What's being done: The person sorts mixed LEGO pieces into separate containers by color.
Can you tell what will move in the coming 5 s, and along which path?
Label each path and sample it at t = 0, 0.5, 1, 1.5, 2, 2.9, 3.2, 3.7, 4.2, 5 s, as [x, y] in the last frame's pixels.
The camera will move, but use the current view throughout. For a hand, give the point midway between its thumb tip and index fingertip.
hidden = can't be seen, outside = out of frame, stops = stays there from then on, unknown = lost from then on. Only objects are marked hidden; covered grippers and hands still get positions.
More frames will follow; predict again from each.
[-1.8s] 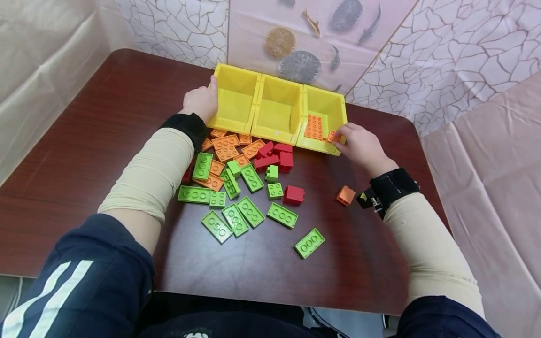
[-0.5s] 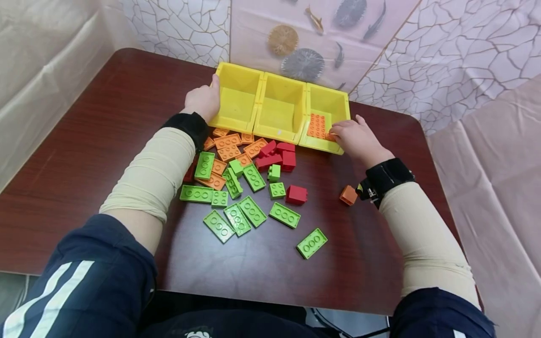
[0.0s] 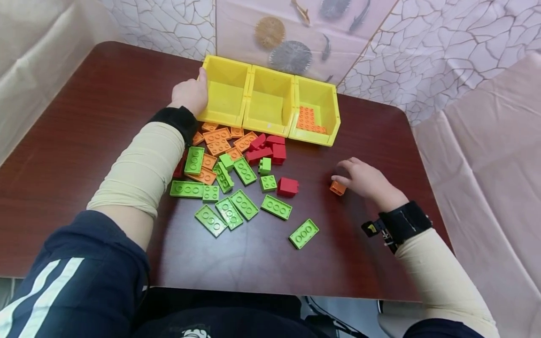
orange square LEGO brick: [338, 187] [337, 177] [324, 111] hidden hidden [319, 126] stops
orange rectangular LEGO plate: [219, 146] [219, 146] [219, 146] [219, 146] [219, 146] [219, 146] [219, 146] hidden hidden [278, 127]
left hand: [208, 78] [209, 78] [209, 79] [209, 78] [209, 79] [209, 78] [210, 77] [235, 143] [233, 148] [286, 132]
right hand: [340, 171] [339, 173] [327, 111] [323, 112] [324, 119] [337, 107] stops

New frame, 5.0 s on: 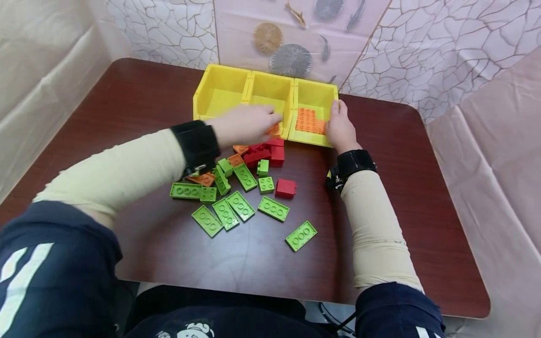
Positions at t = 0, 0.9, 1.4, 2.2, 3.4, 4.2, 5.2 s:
orange rectangular LEGO plate: [274, 129] [312, 121] [310, 119] [305, 118] hidden hidden hidden
orange rectangular LEGO plate: hidden hidden hidden [218, 141] [299, 119] [310, 116] [307, 114]
left hand: [280, 133] [317, 123] [311, 125] [217, 140] [304, 121] [315, 115] [277, 119]

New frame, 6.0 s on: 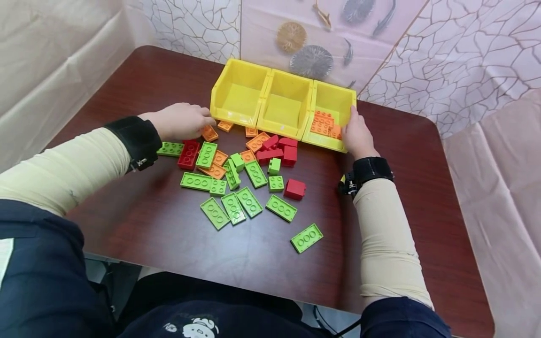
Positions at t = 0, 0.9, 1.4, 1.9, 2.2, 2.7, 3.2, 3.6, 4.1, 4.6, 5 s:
orange rectangular LEGO plate: [208, 132] [248, 113] [330, 115] [330, 119] [330, 119] [330, 118] [325, 118] stops
left hand: [215, 131] [252, 118] [330, 116] [335, 118] [332, 118] [331, 118] [310, 123] [257, 128] [228, 158] [223, 171] [230, 166]

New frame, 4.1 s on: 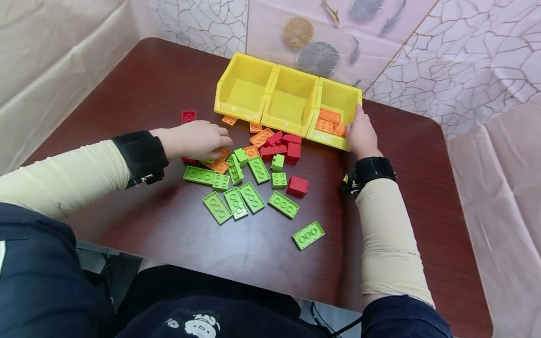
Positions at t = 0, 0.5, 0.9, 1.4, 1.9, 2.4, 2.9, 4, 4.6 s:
orange rectangular LEGO plate: [218, 165] [219, 165] [225, 160] [225, 158] [230, 145] [308, 115] [346, 99] [333, 113] [330, 111]
left hand: [232, 154] [228, 167] [234, 162] [235, 161] [243, 149] [314, 119] [354, 100] [342, 105] [315, 101]

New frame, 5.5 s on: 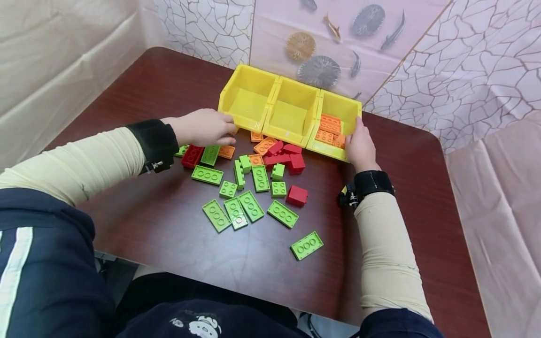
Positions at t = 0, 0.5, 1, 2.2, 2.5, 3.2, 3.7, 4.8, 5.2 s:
small orange LEGO plate: [227, 151] [226, 152] [238, 142] [324, 119] [342, 113] [341, 115] [338, 119] hidden hidden
left hand: [240, 140] [234, 155] [244, 147] [336, 122] [347, 115] [346, 113] [341, 114] [303, 127] [276, 142]

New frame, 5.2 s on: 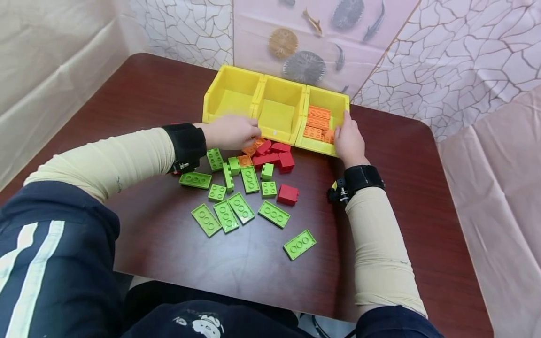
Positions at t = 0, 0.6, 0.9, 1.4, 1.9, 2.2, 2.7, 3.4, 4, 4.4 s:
orange rectangular LEGO plate: [253, 146] [256, 144] [257, 143] [252, 142] [252, 138] [263, 134] [287, 134] [322, 113] stops
left hand: [261, 141] [259, 152] [259, 152] [251, 147] [250, 140] [259, 136] [284, 136] [324, 134] [334, 134] [333, 135]

